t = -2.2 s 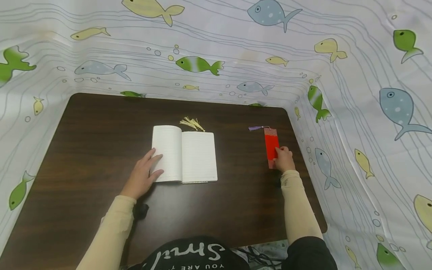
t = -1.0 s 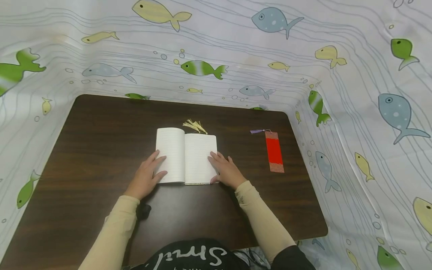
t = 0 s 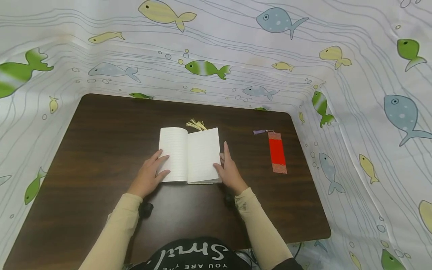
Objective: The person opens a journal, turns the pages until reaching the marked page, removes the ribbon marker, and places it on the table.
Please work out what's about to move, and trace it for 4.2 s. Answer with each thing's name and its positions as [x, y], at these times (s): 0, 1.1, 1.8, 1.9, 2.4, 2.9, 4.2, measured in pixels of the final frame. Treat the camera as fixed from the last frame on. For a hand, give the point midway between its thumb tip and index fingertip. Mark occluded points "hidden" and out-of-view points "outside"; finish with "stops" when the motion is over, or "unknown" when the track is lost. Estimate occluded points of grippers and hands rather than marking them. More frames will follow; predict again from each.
left hand: [164, 165] [164, 165] [153, 155] [153, 155] [162, 161] stops
right hand: [215, 154] [209, 153] [175, 180] [176, 180] [203, 169] [211, 167] [182, 172]

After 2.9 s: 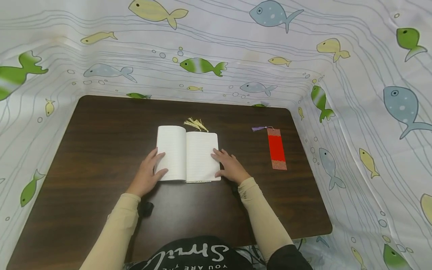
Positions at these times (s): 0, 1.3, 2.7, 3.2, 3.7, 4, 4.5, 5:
right hand: [209, 165] [179, 171] [200, 168] [209, 166] [208, 164] [207, 163] [200, 158] [178, 175]

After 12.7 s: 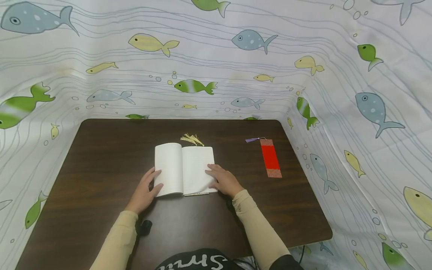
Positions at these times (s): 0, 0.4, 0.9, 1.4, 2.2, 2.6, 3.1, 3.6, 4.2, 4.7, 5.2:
left hand: [157, 179] [157, 179] [157, 179] [148, 174] [153, 177] [152, 176] [154, 178] [154, 178] [154, 178] [153, 179] [150, 177]
right hand: [204, 179] [206, 169] [183, 182] [175, 191] [181, 188] [199, 183] [204, 181] [203, 178] [201, 167] [175, 187] [174, 188]

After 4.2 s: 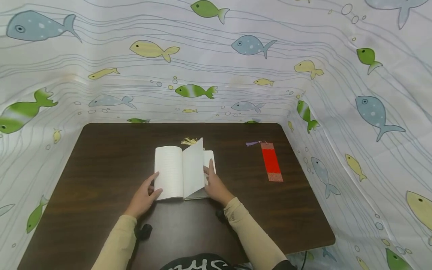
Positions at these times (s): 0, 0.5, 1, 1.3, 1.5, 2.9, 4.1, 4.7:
blue bookmark with green tassel: hidden [192, 169] [192, 169] [192, 169] [191, 169] [219, 163] [247, 164] [247, 164]
right hand: [201, 171] [175, 190] [174, 192] [177, 188] [179, 187] [214, 177] [210, 181] [204, 184]

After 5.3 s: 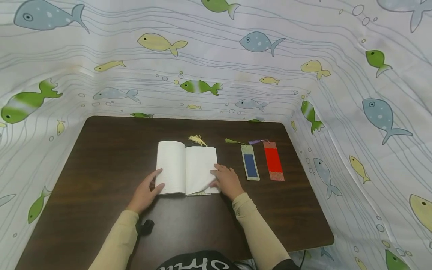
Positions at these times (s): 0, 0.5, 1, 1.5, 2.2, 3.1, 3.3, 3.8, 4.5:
yellow bookmark with yellow tassel: hidden hidden hidden hidden hidden [196, 166] [196, 166] [198, 166] [213, 162]
left hand: [158, 177] [158, 178] [159, 178] [158, 177] [158, 177] [147, 173] [151, 174] stops
right hand: [207, 179] [209, 171] [212, 170] [210, 171] [202, 169] [178, 192] [178, 192] [185, 190] [203, 180]

